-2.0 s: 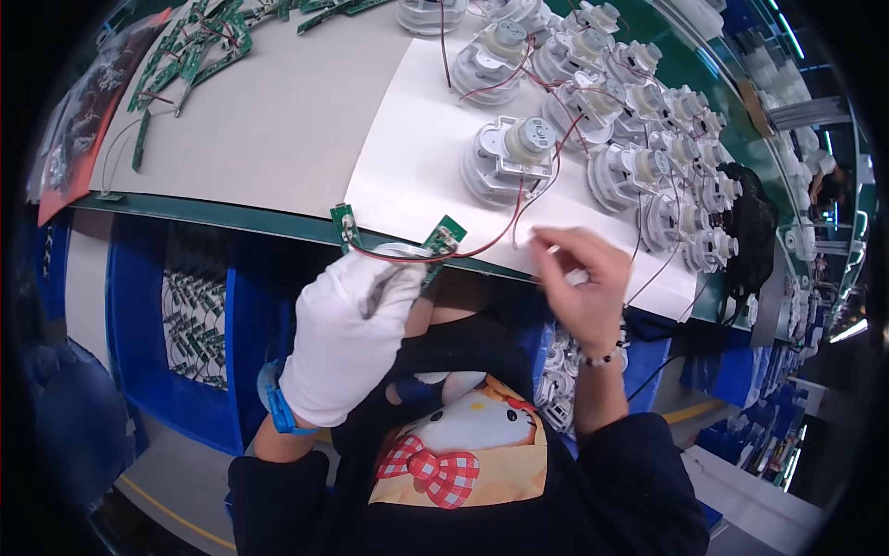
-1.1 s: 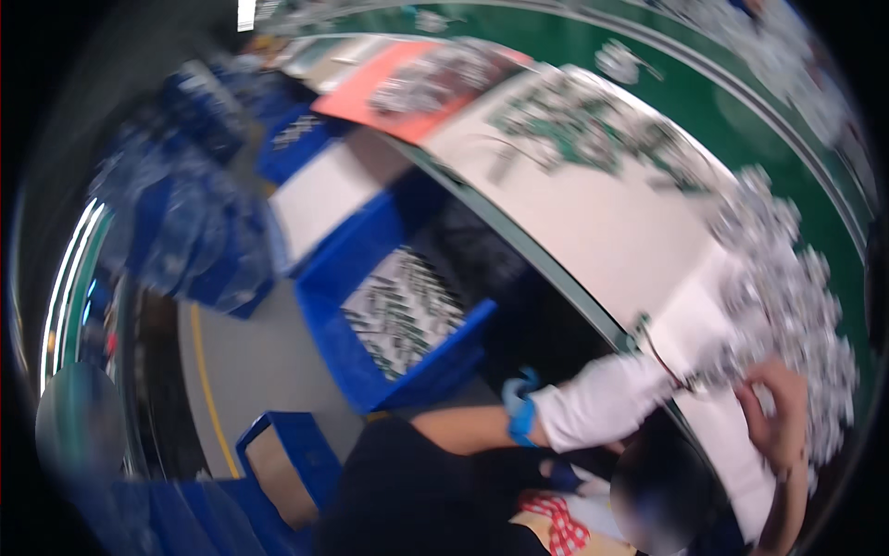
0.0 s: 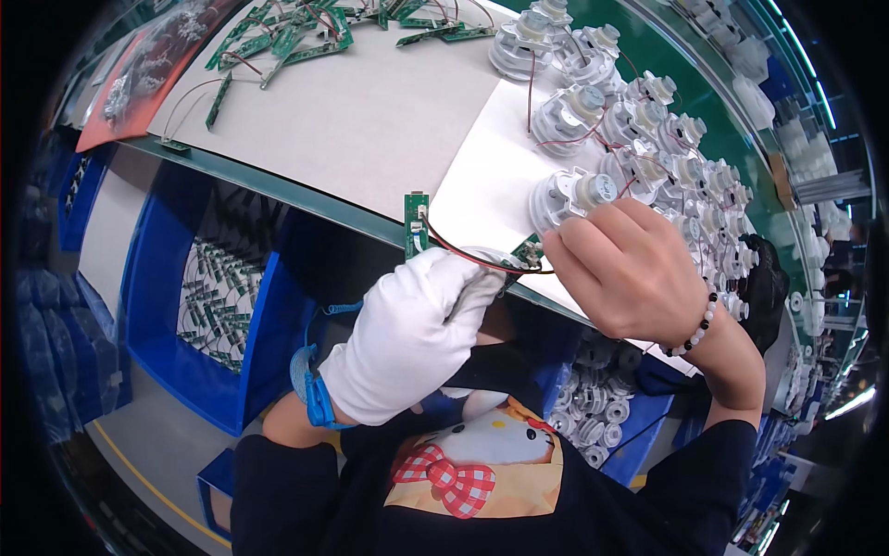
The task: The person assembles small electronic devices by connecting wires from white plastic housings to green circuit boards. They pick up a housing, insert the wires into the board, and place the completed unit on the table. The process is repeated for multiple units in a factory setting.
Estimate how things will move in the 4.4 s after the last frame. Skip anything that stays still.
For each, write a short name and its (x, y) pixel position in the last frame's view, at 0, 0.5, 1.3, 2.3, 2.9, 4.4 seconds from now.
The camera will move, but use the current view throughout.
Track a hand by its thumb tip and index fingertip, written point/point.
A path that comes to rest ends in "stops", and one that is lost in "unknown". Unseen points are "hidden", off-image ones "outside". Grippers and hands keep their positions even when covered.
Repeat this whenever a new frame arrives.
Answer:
white motor housing with wires: (569, 202) (569, 202) hidden (543, 170) hidden outside
wired pair of green circuit boards: (469, 250) (466, 255) (490, 250) (401, 172) (664, 19) (625, 6)
left hand: (489, 283)/(496, 259) (491, 293)/(499, 262) (485, 289)/(503, 268) (390, 183)/(395, 170) (340, 174)/(350, 145) (418, 182)/(401, 166)
right hand: (574, 263)/(563, 248) (559, 264)/(561, 262) (540, 269)/(552, 250) (535, 212)/(541, 120) unknown

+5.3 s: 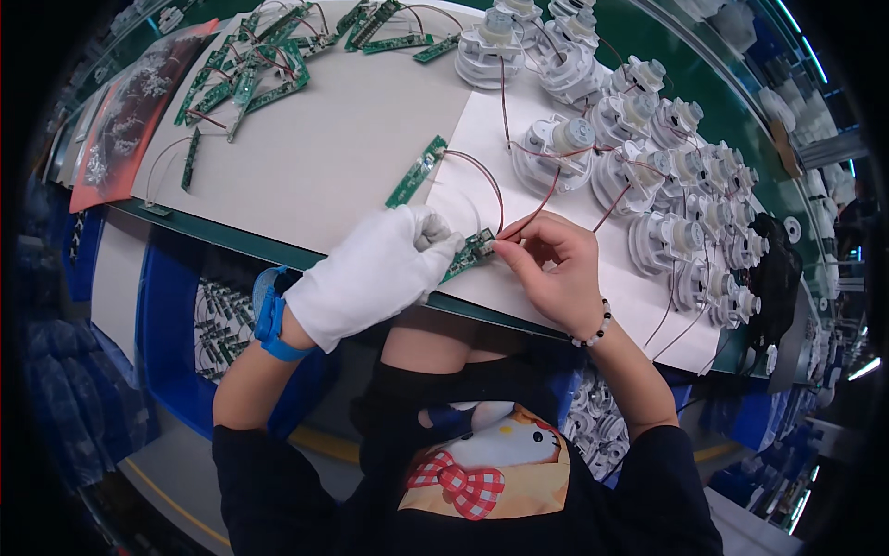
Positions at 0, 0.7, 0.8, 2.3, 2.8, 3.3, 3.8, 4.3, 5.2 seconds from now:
wired pair of green circuit boards: (444, 215) (448, 220) (447, 220) (445, 222) (443, 222) (438, 220) (433, 215) (453, 203) (462, 208)
left hand: (458, 247)/(445, 260) (465, 254)/(455, 254) (465, 254)/(456, 253) (459, 252)/(452, 253) (456, 251)/(452, 250) (455, 261)/(452, 246) (441, 253)/(436, 243) (431, 238)/(427, 237) (440, 243)/(437, 244)
right hand: (495, 246)/(502, 245) (505, 249)/(507, 244) (505, 248)/(504, 242) (520, 155)/(529, 140) (494, 149)/(500, 149) (516, 173)/(519, 168) (515, 234)/(516, 227) (501, 206)/(499, 205) (503, 224)/(508, 224)

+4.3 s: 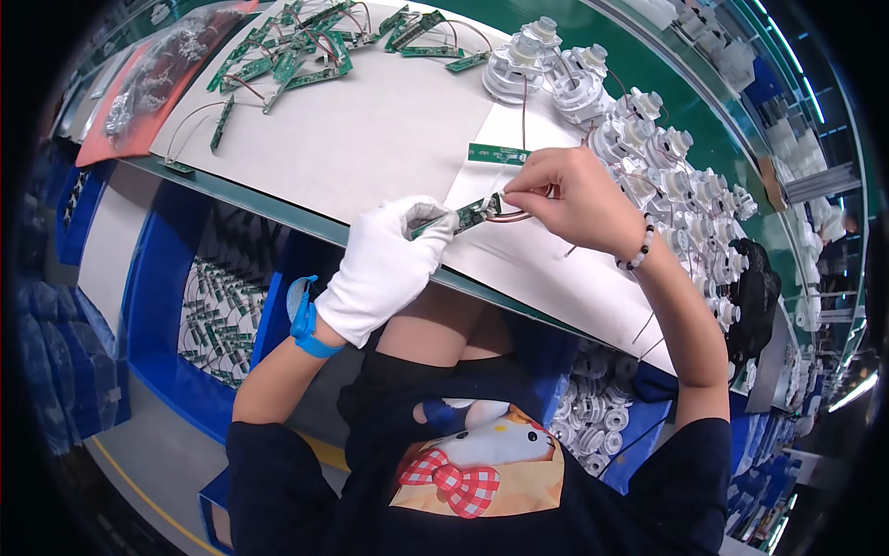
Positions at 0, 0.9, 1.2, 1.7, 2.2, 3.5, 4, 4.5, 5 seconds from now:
white motor housing with wires: (563, 182) (563, 182) (563, 182) (563, 182) (563, 182) (673, 40) (568, 16) stops
wired pair of green circuit boards: (476, 192) (485, 194) (487, 200) (483, 211) (490, 200) outside (669, 49) stops
white motor housing with wires: hidden hidden hidden hidden hidden hidden (689, 127) (544, 186) (495, 211)
left hand: (451, 222)/(446, 222) (461, 225)/(456, 229) (462, 227)/(462, 228) (467, 248)/(466, 236) (470, 232)/(470, 220) (365, 195)/(360, 179) (376, 190)/(374, 175) (515, 231)/(487, 129) (506, 242)/(500, 171)
right hand: (517, 200)/(514, 199) (516, 216)/(520, 217) (516, 211)/(516, 213) (509, 210)/(518, 205) (535, 195)/(540, 155) (634, 74)/(658, 44) (677, 131)/(698, 120) (504, 237)/(567, 119) (660, 298)/(658, 277)

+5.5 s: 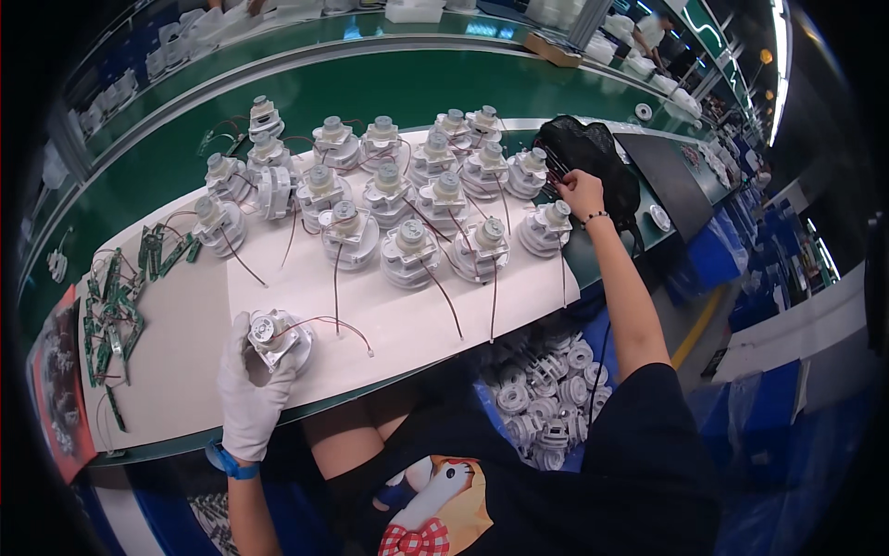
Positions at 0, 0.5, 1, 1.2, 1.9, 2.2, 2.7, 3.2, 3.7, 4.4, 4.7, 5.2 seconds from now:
white motor housing with wires: (275, 343) (278, 340) (283, 336) (298, 338) (293, 342) (297, 333) (297, 333) (306, 356) (311, 340) stops
red and black wire with white plugs: hidden hidden hidden (637, 152) (446, 309) (431, 335) (399, 388) (383, 400) (395, 507) hidden hidden hidden
left hand: (286, 362)/(250, 314) (291, 359)/(255, 308) (299, 356)/(255, 317) (307, 363)/(259, 327) (294, 348)/(286, 288) (327, 327)/(292, 270) (304, 384)/(281, 302) (284, 381)/(303, 332) (310, 333)/(283, 327) (206, 365)/(181, 328) (130, 421)/(112, 397) (122, 429)/(101, 403)
right hand: (559, 188)/(561, 182) (570, 190)/(571, 185) (602, 178)/(603, 174) (634, 150)/(635, 139) (472, 285)/(465, 281) (415, 321)/(401, 317) (373, 372)/(363, 368) (351, 380)/(348, 380) (389, 523)/(391, 525) outside outside outside

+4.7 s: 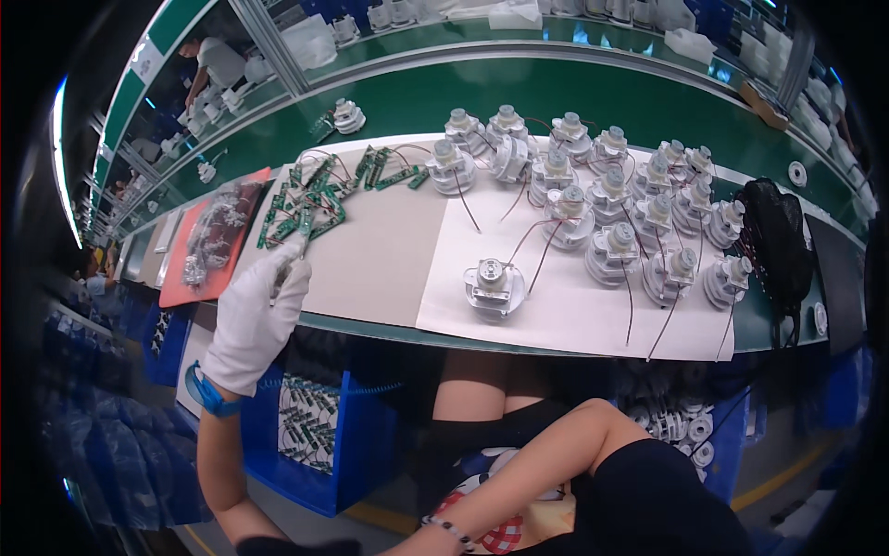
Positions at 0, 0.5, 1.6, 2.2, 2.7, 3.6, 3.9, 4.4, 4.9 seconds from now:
white motor housing with wires: (493, 288) (493, 288) (484, 308) (479, 312) (480, 313) (499, 306) stops
red and black wire with white plugs: hidden hidden (509, 339) (508, 328) (508, 325) hidden hidden hidden (529, 357)
wired pair of green circuit boards: hidden hidden hidden hidden hidden hidden hidden (334, 123) (365, 175)
left hand: (305, 275)/(297, 252) (295, 276)/(286, 249) (488, 314)/(487, 272) (494, 336)/(493, 274) (493, 337)/(488, 275) (413, 172)/(408, 178) (419, 183)/(407, 180) (337, 112)/(341, 120) (349, 175)/(357, 183)
right hand: outside outside (504, 346)/(502, 346) (508, 327)/(507, 335) (508, 324)/(505, 331) (544, 375)/(534, 370) (511, 377)/(503, 375) (500, 388)/(495, 391) (516, 398)/(512, 399)

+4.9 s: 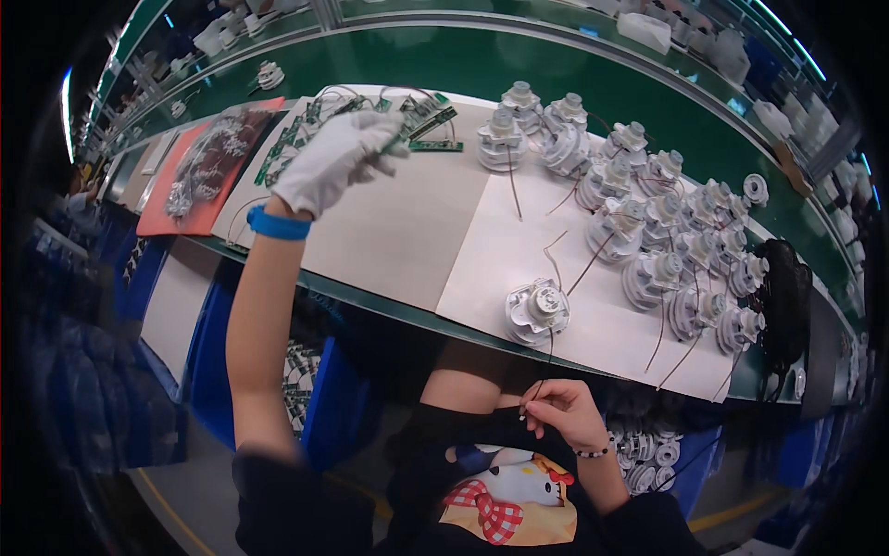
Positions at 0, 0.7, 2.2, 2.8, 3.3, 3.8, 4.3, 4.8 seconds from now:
red and black wire with white plugs: (547, 364) (565, 367) (580, 368) (578, 369) (563, 357) (553, 348) (533, 347) (524, 345)
wired pair of green circuit boards: (414, 125) (465, 359) (484, 365) (480, 372) (467, 357) (473, 332) (467, 332) (465, 335)
left hand: (396, 119)/(400, 132) (476, 381)/(478, 381) (492, 399)/(492, 384) (488, 400)/(491, 387) (474, 379)/(479, 376) (477, 354)/(483, 351) (475, 357)/(483, 347) (482, 370)/(482, 346)
right hand: (527, 405)/(522, 405) (515, 384)/(523, 378) (530, 384)/(522, 378) (523, 392)/(515, 388) (559, 235)/(557, 208) (559, 267)/(548, 251) (539, 333)/(539, 325) (536, 330)/(545, 330)

